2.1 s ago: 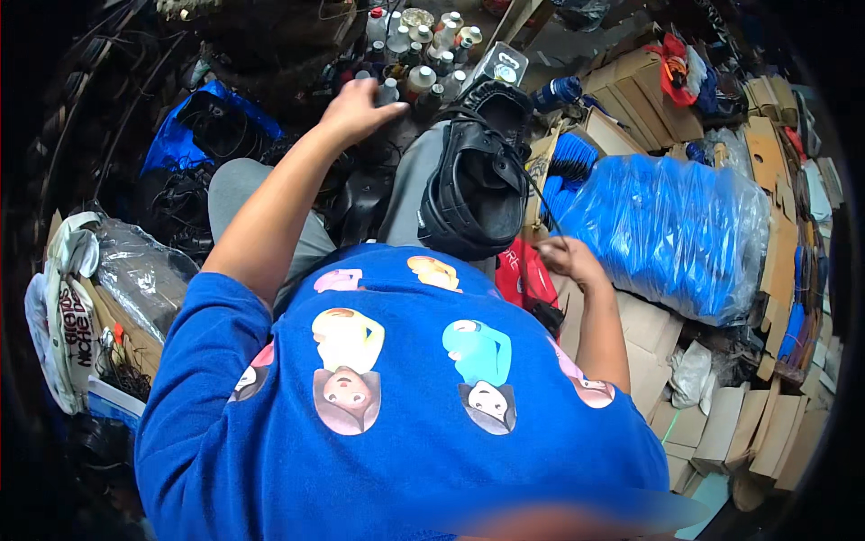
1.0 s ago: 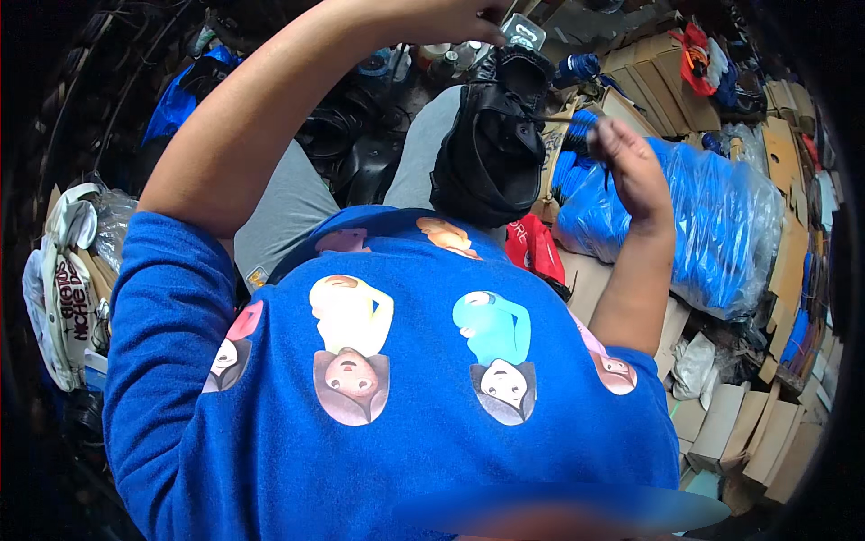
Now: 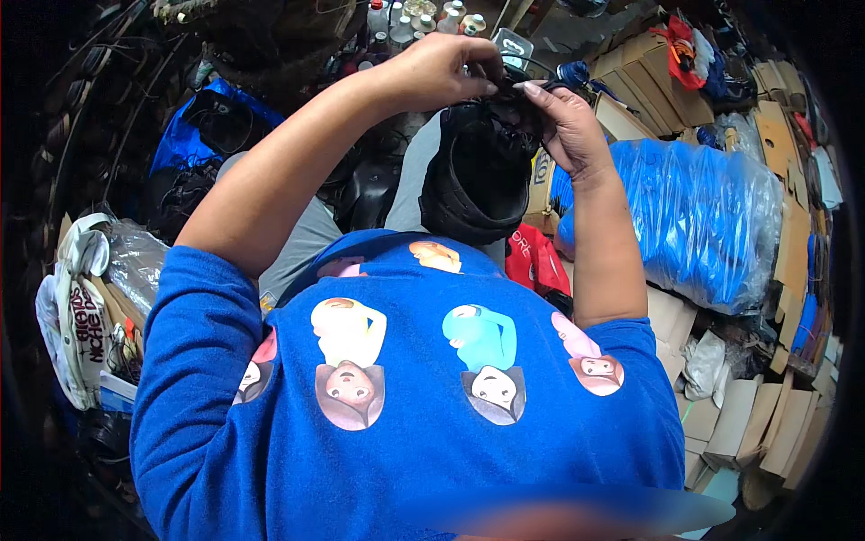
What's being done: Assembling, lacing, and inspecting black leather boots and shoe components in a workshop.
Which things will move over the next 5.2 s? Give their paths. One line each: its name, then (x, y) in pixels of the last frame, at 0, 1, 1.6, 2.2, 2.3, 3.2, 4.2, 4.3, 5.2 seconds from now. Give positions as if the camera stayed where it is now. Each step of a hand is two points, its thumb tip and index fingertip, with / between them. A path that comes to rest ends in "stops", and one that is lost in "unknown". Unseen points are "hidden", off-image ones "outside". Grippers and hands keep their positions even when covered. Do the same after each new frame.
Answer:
laced bundle of black shoe uppers: (481, 165) (475, 166) (465, 156) (562, 219) (570, 257) (576, 315) hidden hidden hidden
black leather piece with handwriting: (368, 193) (368, 193) (368, 193) (368, 193) (368, 193) (368, 193) (368, 193) (368, 193) (380, 206)
black leather shoe upper: hidden hidden hidden hidden hidden hidden (444, 104) (445, 95) (461, 95)
left hand: (490, 94)/(499, 73) (497, 82)/(496, 95) (449, 61)/(441, 52) (394, 97)/(387, 91) (358, 103)/(353, 100) (340, 216)/(338, 214) (395, 109)/(397, 119) (335, 120)/(338, 129) (370, 207)/(364, 195)
right hand: (533, 85)/(517, 82) (499, 120)/(512, 103) (500, 152)/(503, 159) (585, 245)/(586, 211) (594, 282)/(595, 252) (588, 361)/(606, 355) (465, 74)/(446, 77) (465, 68)/(445, 72) (483, 77)/(466, 77)

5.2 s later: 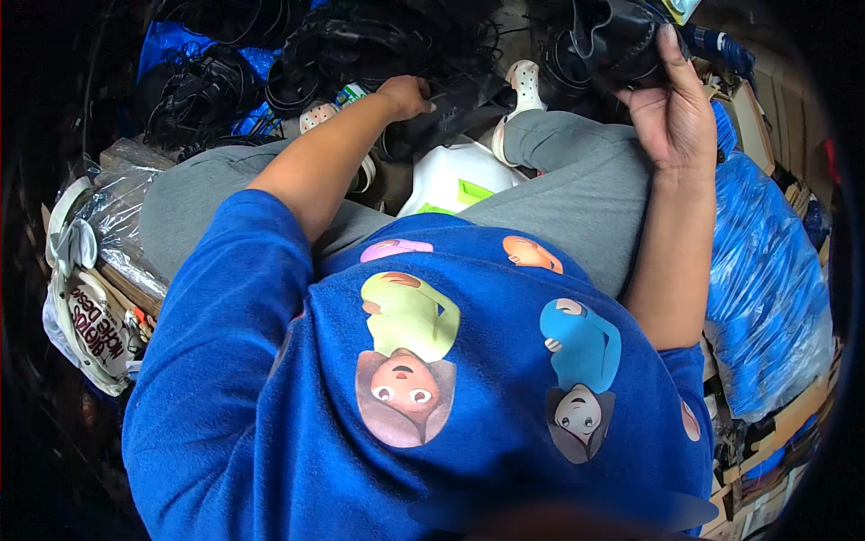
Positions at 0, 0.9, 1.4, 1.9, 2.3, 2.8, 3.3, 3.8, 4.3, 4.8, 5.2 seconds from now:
black leather piece with handwriting: (443, 111) (392, 171) (370, 217) (394, 205) (395, 190) (404, 193) (415, 194) (407, 177) (398, 149) (381, 132) (404, 109)
left hand: (431, 110)/(423, 88) (254, 178)/(276, 158) (296, 145)/(302, 150) (295, 90)/(331, 103) (298, 76)/(337, 85) (316, 92)/(342, 106) (345, 134)/(362, 147) (311, 75)/(344, 93) (310, 52)/(345, 72) (319, 32)/(336, 35) (361, 31)/(366, 36)
right hand: (672, 39)/(643, 19) (627, 30)/(581, 17) (572, 38)/(499, 47) (581, 35)/(500, 54) (589, 34)/(503, 51) (589, 34)/(516, 43) (581, 31)/(520, 38) (575, 31)/(515, 38) (565, 31)/(515, 35) (508, 116)/(492, 65) (524, 80)/(508, 33)

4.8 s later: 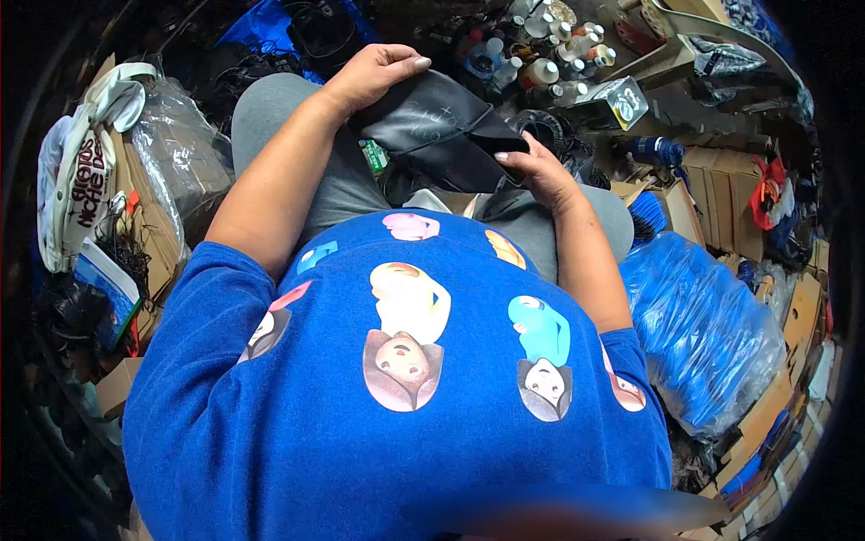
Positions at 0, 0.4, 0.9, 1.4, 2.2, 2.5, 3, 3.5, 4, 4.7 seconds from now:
black leather piece with handwriting: (439, 130) (450, 130) (443, 127) (441, 129) (447, 132) (451, 138) (425, 177) (429, 183) (448, 171) (386, 128)
black leather shoe upper: hidden hidden hidden hidden hidden (539, 112) (550, 97) (549, 113) (558, 105) (566, 106)
left hand: (427, 64)/(427, 74) (442, 78)/(437, 85) (437, 70)/(431, 84) (434, 71)/(429, 86) (443, 87)/(434, 94) (417, 124)/(422, 116) (373, 190)/(379, 188) (411, 154)/(406, 156) (442, 173)/(448, 169) (316, 69)/(348, 67)
right hand: (505, 157)/(498, 132) (515, 146)/(512, 117) (512, 143)/(503, 124) (512, 143)/(504, 124) (517, 139)/(508, 116) (531, 117)/(526, 107) (569, 90)/(567, 91) (569, 105)/(564, 104) (580, 100)/(575, 100) (586, 100)/(584, 103)

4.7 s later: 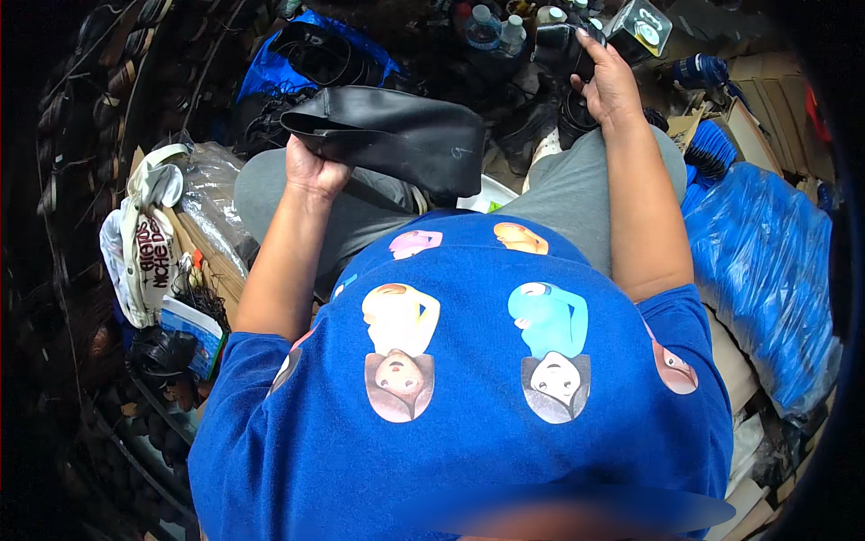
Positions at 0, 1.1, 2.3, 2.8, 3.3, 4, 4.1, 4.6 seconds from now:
black leather shoe upper: (564, 47) (621, 111) (558, 108) (655, 67) (648, 102) (678, 111) (727, 120) (610, 116)
nested stack of black shoe uppers: hidden (404, 145) (420, 127) (546, 82) (598, 193) (608, 159) (612, 152) (565, 175)
left hand: (305, 109)/(333, 95) (431, 192)/(436, 164) (446, 167)/(450, 139) (536, 196)/(563, 168) (532, 166)/(546, 138) (560, 201)/(578, 136) (560, 200)/(575, 136) (533, 191)/(542, 126)
right hand: (580, 33)/(582, 37) (451, 143)/(439, 130) (578, 98)/(572, 92) (670, 168)/(676, 136) (648, 192)/(648, 164) (674, 178)/(677, 144) (700, 185)/(708, 150) (602, 174)/(608, 151)

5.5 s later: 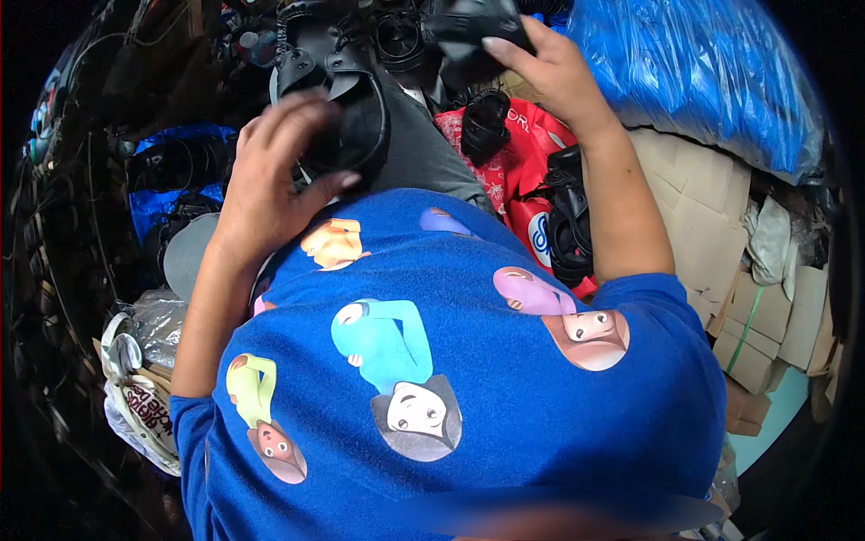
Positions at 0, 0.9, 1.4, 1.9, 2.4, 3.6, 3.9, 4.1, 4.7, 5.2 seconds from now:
black leather shoe upper: (473, 34) (495, 67) (532, 32) (339, 7) (330, 22) (315, 61) (314, 63) (302, 67) hidden hidden
nested stack of black shoe uppers: (335, 95) (336, 58) (334, 52) (339, 99) (333, 89) (314, 109) (316, 107) (304, 106) (280, 84) (266, 90)
black leather shoe upper with lace: (484, 124) (484, 124) (484, 124) (484, 124) (484, 124) (484, 124) (482, 119) (527, 140) (213, 112) (186, 134)
left hand: (343, 178)/(333, 115) (340, 132)/(316, 92) (342, 143)/(335, 102) (340, 140)/(325, 85) (308, 118)/(272, 83) (341, 163)/(326, 133) (339, 162)/(323, 131) (327, 162)/(314, 128) (355, 171)/(343, 137) (321, 192)/(311, 151)
right hand: (489, 47)/(481, 33) (560, 73)/(542, 69) (616, 54)/(585, 36) (376, 82)/(367, 49) (401, 105)/(377, 63) (459, 75)/(484, 69) (491, 118)/(508, 107) (561, 144)/(547, 111) (310, 8)/outside (338, 14)/(316, 14)

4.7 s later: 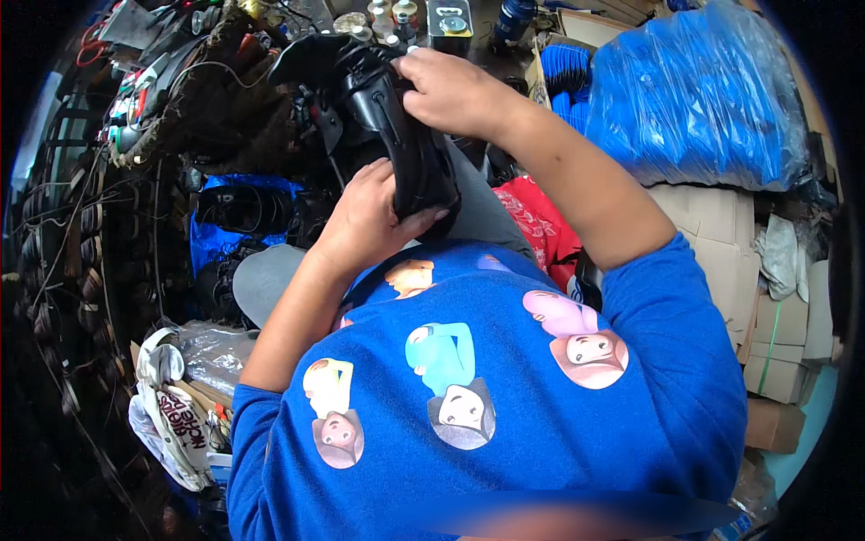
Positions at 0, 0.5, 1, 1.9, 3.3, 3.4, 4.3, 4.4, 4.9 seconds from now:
nested stack of black shoe uppers: (385, 142) (372, 145) (385, 140) (428, 161) (431, 162) (430, 162) (396, 176) (399, 174) (380, 166)
black leather shoe upper with lace: (408, 135) (368, 146) (333, 137) (352, 181) (358, 188) (351, 188) (319, 201) (329, 192) (248, 227)
left hand: (437, 218)/(429, 190) (407, 233)/(399, 201) (451, 209)/(416, 194) (383, 105)/(404, 112) (404, 97)/(411, 89) (395, 87)/(412, 85) (404, 95)/(399, 71) (407, 94)/(400, 77) outside
right hand: (407, 87)/(395, 67) (427, 95)/(407, 92) (425, 36)/(422, 58) (477, 39)/(460, 49) (422, 123)/(399, 110) (427, 117)/(407, 105) (444, 54)/(427, 65) (450, 47)/(433, 59) (417, 57)/(420, 50)

